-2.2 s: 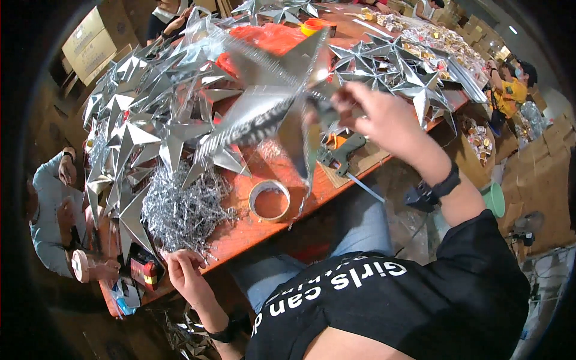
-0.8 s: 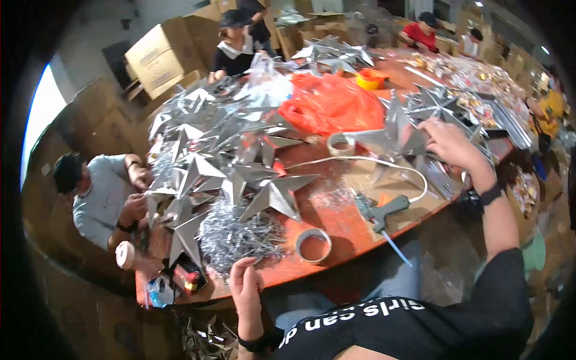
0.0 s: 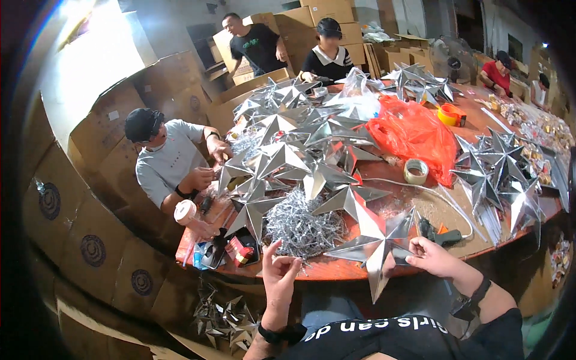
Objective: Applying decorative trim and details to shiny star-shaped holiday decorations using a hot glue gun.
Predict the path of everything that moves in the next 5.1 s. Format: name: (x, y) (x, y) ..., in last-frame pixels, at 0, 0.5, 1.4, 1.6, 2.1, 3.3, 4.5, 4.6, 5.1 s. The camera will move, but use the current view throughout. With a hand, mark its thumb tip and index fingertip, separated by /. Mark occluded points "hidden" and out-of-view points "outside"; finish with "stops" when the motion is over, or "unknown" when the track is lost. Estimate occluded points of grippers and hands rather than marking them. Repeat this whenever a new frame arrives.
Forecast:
left hand: (299, 262)/(279, 243) (307, 259)/(299, 243) (386, 265)/(390, 241) (389, 265)/(394, 240) (395, 255)/(397, 229) (398, 263)/(398, 218) (433, 201)/(427, 173) (438, 196)/(432, 170) (449, 203)/(447, 179)
right hand: (407, 260)/(411, 253) (410, 257)/(413, 240) (396, 265)/(395, 240) (398, 265)/(398, 241) (402, 261)/(404, 246) (405, 271)/(410, 266) (446, 209)/(449, 200) (448, 202)/(451, 195) (464, 178)/(469, 169)

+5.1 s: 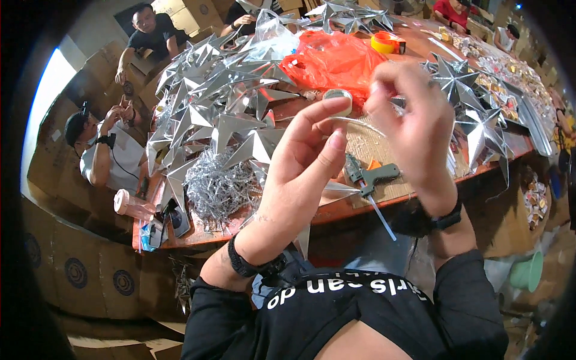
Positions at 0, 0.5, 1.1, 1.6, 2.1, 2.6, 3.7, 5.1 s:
left hand: (343, 134)/(343, 103) (229, 143)/(240, 117) (216, 189)/(228, 161) (234, 207)/(235, 174) (243, 230)/(246, 199) (246, 265)/(246, 256) (248, 222)/(257, 190) (305, 314)/(295, 312)
right hand: (371, 98)/(375, 85) (523, 206)/(526, 203) (537, 194)/(538, 187) (534, 199)/(536, 189) (517, 211)/(515, 207) (500, 226)/(499, 221) (274, 216)/(287, 211) (327, 288)/(334, 287)

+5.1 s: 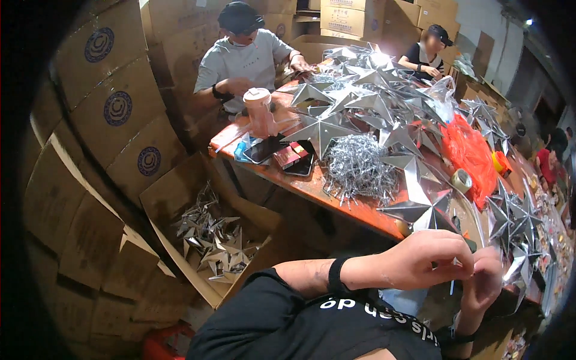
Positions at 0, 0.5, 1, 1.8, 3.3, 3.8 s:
left hand: (460, 278)/(466, 270) (440, 271)/(446, 264) (434, 235)/(439, 228) (451, 233)/(454, 228) unknown
right hand: (462, 273)/(473, 270) (446, 268)/(454, 260) (435, 233)/(445, 227) (451, 235)/(461, 232) unknown

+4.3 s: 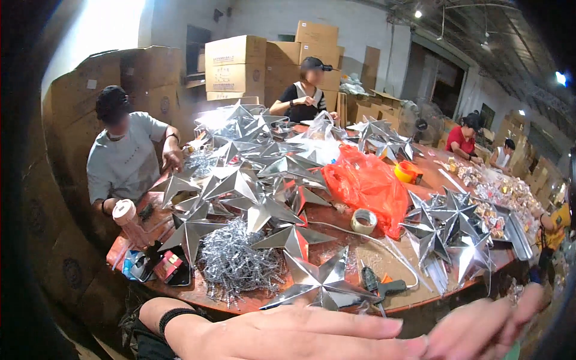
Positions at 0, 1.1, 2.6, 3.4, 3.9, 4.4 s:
dark green hot glue gun: (380, 286) (380, 286) (357, 292) (358, 311) (354, 314) (363, 335)
left hand: outside/(398, 355) (216, 342)/(211, 334) (267, 312)/(249, 288) (271, 310)/(254, 291) (272, 311)/(258, 292) (267, 314)/(254, 292)
right hand: (499, 357)/(503, 335) (420, 321)/(413, 330) (368, 332)/(374, 291) (368, 325)/(379, 305) (369, 343)/(380, 312) outside/(387, 328)

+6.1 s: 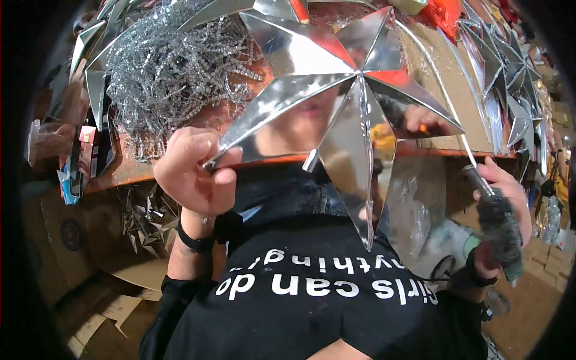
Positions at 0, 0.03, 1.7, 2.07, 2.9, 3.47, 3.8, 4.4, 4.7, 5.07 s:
plain shiny silver star: (359, 73) (360, 74) (332, 74) stops
dark green hot glue gun: (498, 227) (506, 224) (457, 172) (456, 185) (461, 244) (455, 261) (483, 114) (473, 116) stops
strand of silver beaded trim: hidden hidden hidden hidden hidden hidden hidden (204, 58) outside hidden
left hand: (236, 169)/(211, 141) (236, 176)/(216, 147) (199, 174)/(160, 145) (193, 181)/(155, 147) (181, 200)/(152, 137) (188, 183)/(166, 121) (242, 231)/(237, 165) (193, 45)/(187, 41) unknown
right hand: (472, 247)/(475, 219) (482, 242)/(481, 215) (432, 247)/(478, 155) (433, 262)/(479, 172) (445, 300)/(474, 217) (448, 311)/(471, 232) (480, 129)/(489, 104) (520, 148)/(526, 129) (539, 169)/(540, 156) (558, 165)/(561, 154)

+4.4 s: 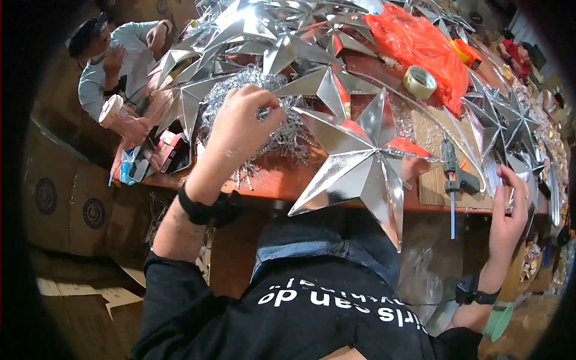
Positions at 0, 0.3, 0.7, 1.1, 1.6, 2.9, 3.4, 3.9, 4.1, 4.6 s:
strand of silver beaded trim: (280, 121) (249, 46) outside hidden (424, 207) (412, 202) (400, 190) (390, 209) (390, 209) (385, 208)
left hand: (275, 111)/(271, 106) (242, 17)/(243, 18) unknown
right hand: (501, 189)/(504, 171) (516, 198)/(513, 186) (516, 180)/(514, 169) unknown

